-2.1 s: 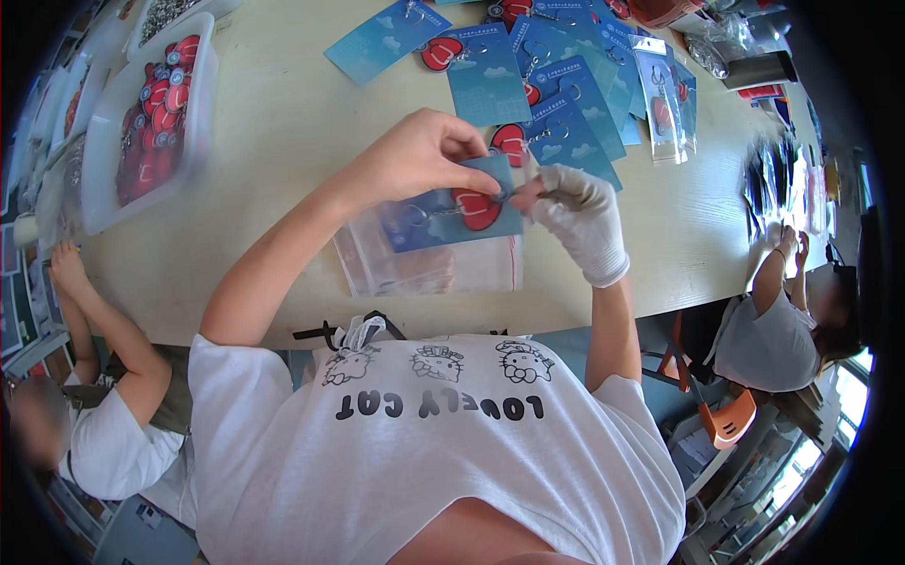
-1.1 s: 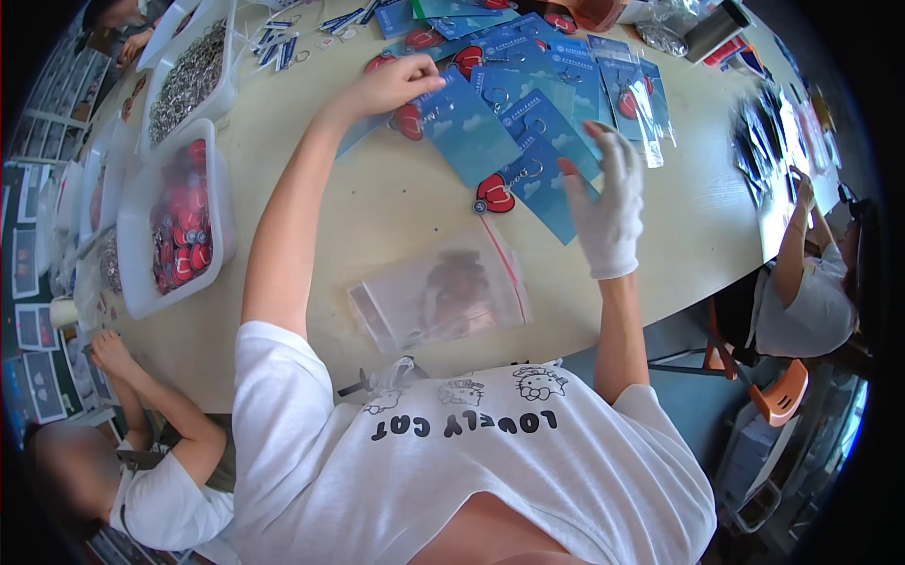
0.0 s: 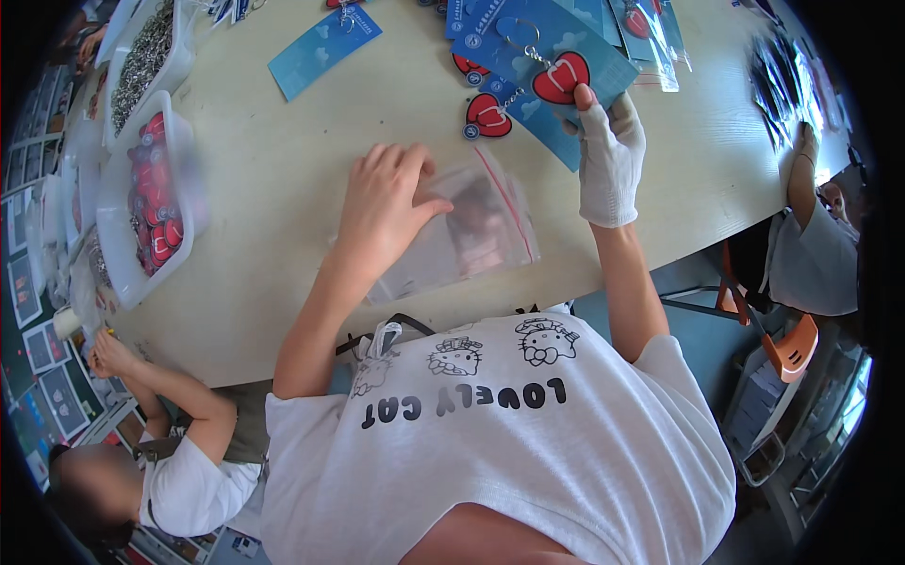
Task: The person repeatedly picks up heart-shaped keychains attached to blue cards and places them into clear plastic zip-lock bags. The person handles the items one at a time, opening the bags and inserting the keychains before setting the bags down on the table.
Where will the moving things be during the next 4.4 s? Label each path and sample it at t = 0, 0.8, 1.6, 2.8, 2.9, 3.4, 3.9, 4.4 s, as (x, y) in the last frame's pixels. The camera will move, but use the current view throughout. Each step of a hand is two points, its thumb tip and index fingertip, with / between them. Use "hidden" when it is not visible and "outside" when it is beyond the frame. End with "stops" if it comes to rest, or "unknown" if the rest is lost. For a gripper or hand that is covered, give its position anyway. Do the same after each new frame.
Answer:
blue card with heart keychain: (544, 54) (540, 112) (474, 156) (576, 96) (627, 26) outside stops
clear zip-lock bag: (445, 223) (419, 192) (416, 185) (582, 97) (634, 29) (643, 8) stops
blue card with heart keychain: (540, 116) (540, 116) (540, 116) (540, 116) (540, 116) (553, 96) (536, 19) (552, 63)
left hand: (441, 198)/(422, 167) (421, 187)/(421, 174) (455, 171)/(449, 159) (510, 66)/(500, 27) (514, 47)/(505, 29) (569, 57)/(541, 33) outside (442, 212)/(424, 172)
right hand: (585, 86)/(576, 80) (586, 130)/(580, 109) (521, 149)/(514, 126) (653, 117)/(646, 99) (680, 83)/(672, 70) (586, 125)/(598, 103) (549, 79)/(542, 64) (593, 110)/(588, 99)

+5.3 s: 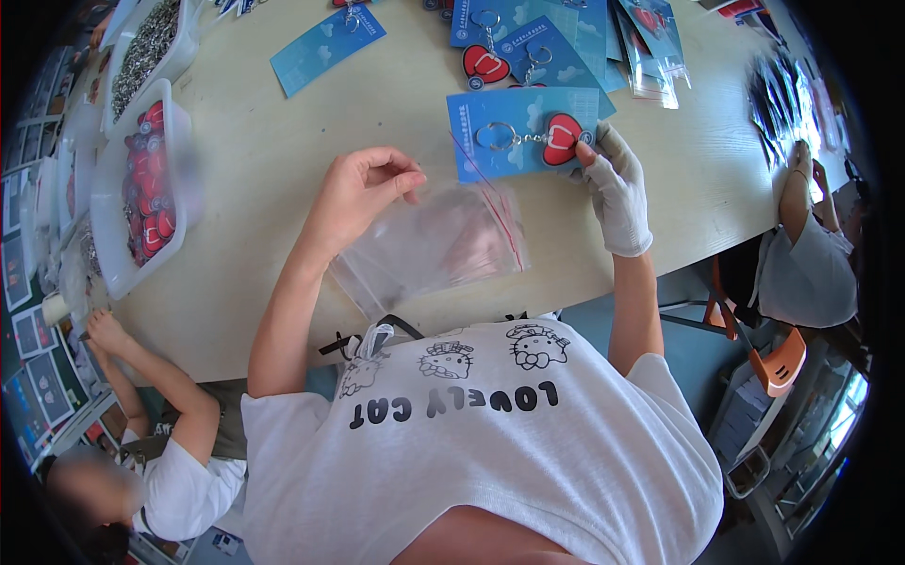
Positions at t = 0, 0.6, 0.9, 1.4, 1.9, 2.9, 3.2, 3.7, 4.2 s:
blue card with heart keychain: (523, 131) (543, 146) (478, 173) (440, 212) (645, 47) (650, 55) stops
clear zip-lock bag: (417, 205) (421, 206) (439, 196) (444, 212) (655, 54) stops
blue card with heart keychain: (554, 59) (554, 59) (554, 59) (554, 59) (554, 59) (610, 54) (593, 72) (552, 91) (535, 113)
clear zip-lock bag: hidden hidden hidden hidden hidden hidden (446, 239) (443, 228) (415, 211)
left hand: (421, 179)/(420, 180) (433, 171)/(429, 173) (453, 180)/(447, 175) (472, 181)/(469, 158) (533, 15)/outside (587, 10)/(563, 7) (435, 222)/(412, 175) (423, 200)/(405, 192) (409, 193)/(401, 194)
right hand: (582, 145)/(571, 126) (604, 152)/(591, 122) (544, 164)/(530, 131) (535, 200)/(527, 190) (680, 115)/(682, 108) (622, 110)/(608, 87) (619, 125)/(613, 108) (589, 136)/(583, 117) (578, 146)/(575, 126)

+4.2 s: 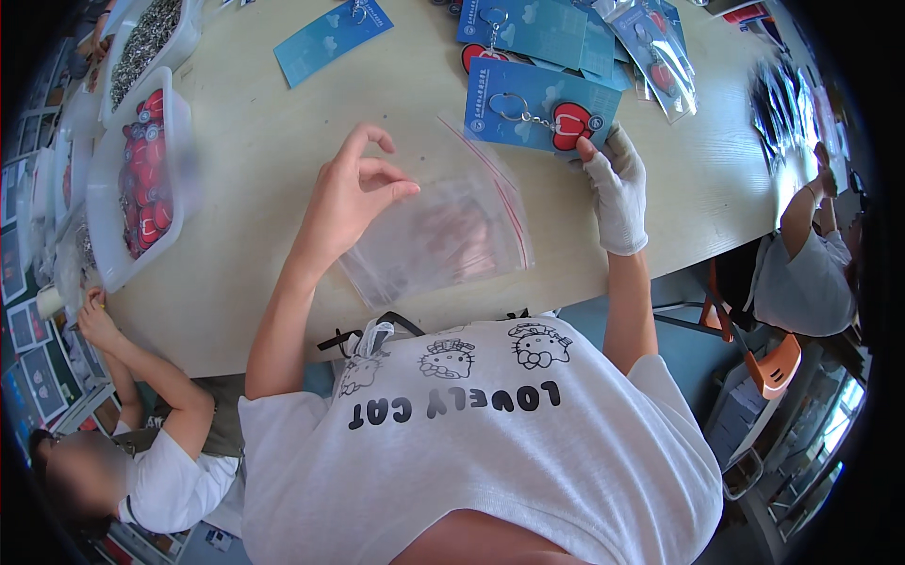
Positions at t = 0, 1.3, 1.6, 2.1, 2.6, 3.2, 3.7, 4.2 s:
blue card with heart keychain: (542, 109) (547, 87) (537, 128) (494, 159) (448, 207) (668, 38) (692, 44) (692, 44)
clear zip-lock bag: (417, 205) (416, 190) (421, 181) (455, 181) (459, 204) (670, 44) (694, 50) (694, 50)
blue card with heart keychain: (540, 28) (540, 28) (540, 28) (540, 28) (540, 28) (540, 28) (575, 11) (541, 49)
left hand: (411, 186)/(403, 188) (420, 175)/(418, 177) (432, 170)/(429, 173) (464, 168)/(458, 168) (481, 184)/(470, 181) outside outside (499, 21)/(491, 26)
right hand: (582, 143)/(579, 124) (598, 119)/(583, 102) (592, 139)/(579, 119) (558, 169)/(535, 135) (534, 186)/(524, 176) (691, 102)/(682, 90) (517, 97)/(532, 65) (601, 85)/(597, 79)

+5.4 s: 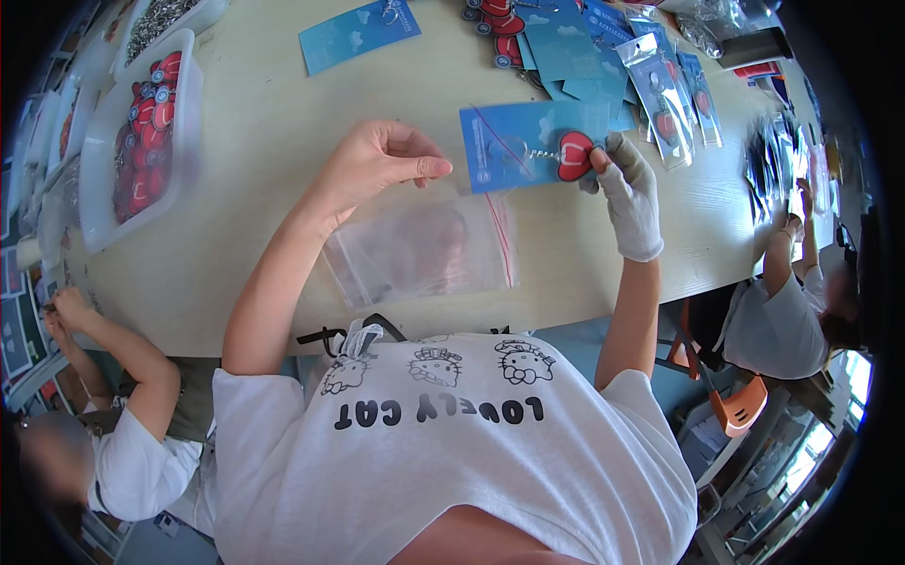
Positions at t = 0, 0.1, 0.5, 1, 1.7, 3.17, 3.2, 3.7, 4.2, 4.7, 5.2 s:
blue card with heart keychain: (537, 144) (539, 154) (469, 177) (428, 223) (668, 72) (698, 75) (698, 75) hidden hidden hidden hidden
clear zip-lock bag: (424, 184) (428, 189) (447, 188) (436, 223) (670, 83) (700, 84) (700, 84) hidden hidden hidden hidden
blue card with heart keychain: (359, 35) (359, 35) (359, 35) (359, 35) (364, 26) outside outside outside (437, 3) outside outside
left hand: (447, 167)/(437, 165) (454, 168)/(446, 168) (476, 174)/(469, 170) (491, 195)/(495, 177) (382, 50)/(358, 3) outside outside (405, 5)/outside (397, 10)/(427, 5) (367, 8)/(404, 0) (370, 3)/outside
right hand: (598, 156)/(591, 141) (603, 159)/(597, 142) (536, 171)/(529, 142) (527, 208)/(520, 200) (665, 135)/(664, 135) (431, 36)/(434, 25) (433, 32)/(433, 23) (450, 87)/(444, 29) (448, 102)/(499, 25) (500, 68)/(492, 28) (503, 56)/(482, 35)

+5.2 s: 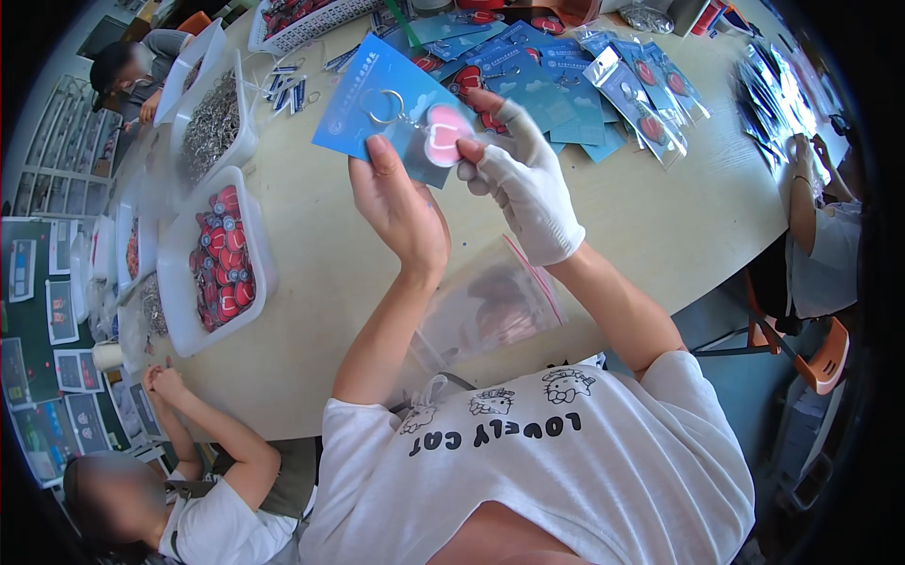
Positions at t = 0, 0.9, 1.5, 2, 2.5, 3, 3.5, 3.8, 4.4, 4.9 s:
blue card with heart keychain: (389, 110) (482, 139) (534, 178) (557, 192) (566, 202) (539, 241) (489, 262) (510, 230) (625, 97) hidden
clear zip-lock bag: hidden (487, 307) (485, 301) (463, 278) (461, 281) (492, 269) (497, 257) (517, 227) (625, 100) hidden
pile of bagged keychain cards: (645, 96) (645, 96) (645, 96) (645, 96) (645, 96) (645, 96) (645, 96) (645, 96) (645, 96) (634, 66)
pile of blue keychain cards: (534, 85) (534, 85) (534, 85) (534, 85) (534, 85) (534, 85) (534, 85) (534, 85) (540, 102) (507, 152)
blue card with heart keychain: hidden hidden hidden hidden hidden hidden hidden hidden (513, 111) (479, 179)
left hand: (371, 141)/(384, 115) (492, 184)/(462, 151) (470, 278)/(457, 265) (464, 261)/(459, 267) (469, 257)/(463, 261) (500, 256)/(490, 257) (505, 242)/(502, 234) (533, 213)/(527, 207) (562, 40)/(567, 26) (548, 108)/(551, 92)
right hand: (477, 144)/(459, 130) (540, 158)/(533, 164) (587, 194)/(582, 188) (609, 191)/(600, 174) (616, 191)/(605, 174) (586, 213)/(575, 198) (548, 234)/(548, 234) (573, 218)/(562, 186) (666, 126)/(691, 108) (636, 101)/(648, 60)

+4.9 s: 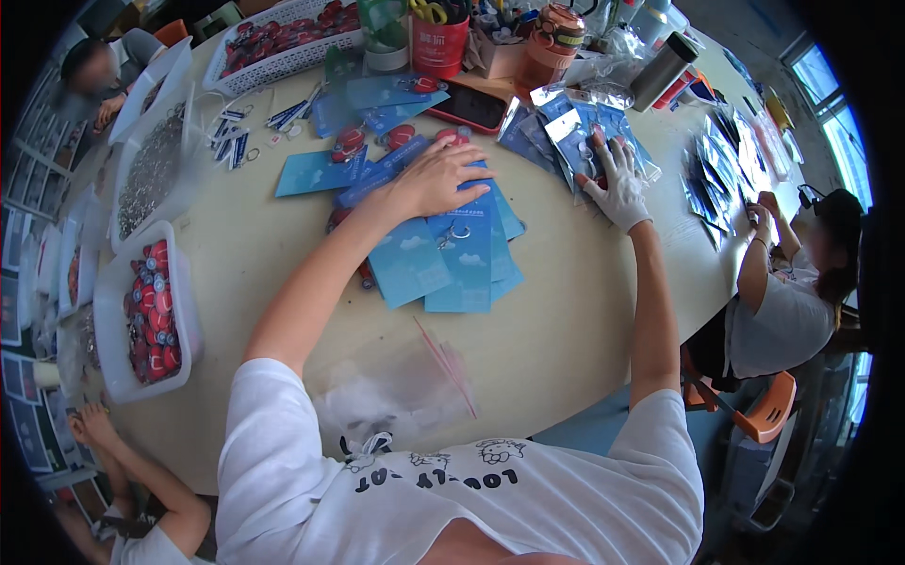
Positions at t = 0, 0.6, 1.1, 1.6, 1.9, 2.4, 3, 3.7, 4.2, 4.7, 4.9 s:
pile of blue keychain cards: (436, 233) (347, 260) (345, 280) (331, 291) stops
blue card with heart keychain: (393, 93) (393, 108) (366, 187) (412, 178) stops
blue card with heart keychain: (320, 171) (264, 170) (264, 195) (264, 195) (264, 195) hidden hidden hidden hidden hidden hidden
blue card with heart keychain: (406, 258) (312, 297) (312, 297) (313, 292) (302, 296) (318, 251) (476, 217) (432, 253) (459, 253) (478, 266) (476, 296)
clear zip-lock bag: hidden hidden hidden hidden hidden (390, 409) (397, 388) (396, 389) (377, 365) stops
left hand: (483, 190)/(490, 171) (285, 175)/(283, 153) (280, 233)/(275, 215) (288, 292)/(266, 262) (261, 279)/(253, 275) (260, 232)/(253, 237) (400, 388)/(371, 349) (401, 382)/(379, 351) (374, 365)/(370, 361) (374, 350)/(369, 351) (376, 352)/(373, 351)
right hand: (579, 180)/(599, 137) (419, 112)/(405, 83) (407, 238)/(383, 199) (392, 347)/(360, 315) (394, 325)/(370, 293) (370, 323)/(368, 260) (491, 251)/(482, 237) (470, 286)/(463, 265) (505, 272)/(494, 266) (516, 275)/(505, 263) (515, 289)/(503, 276)

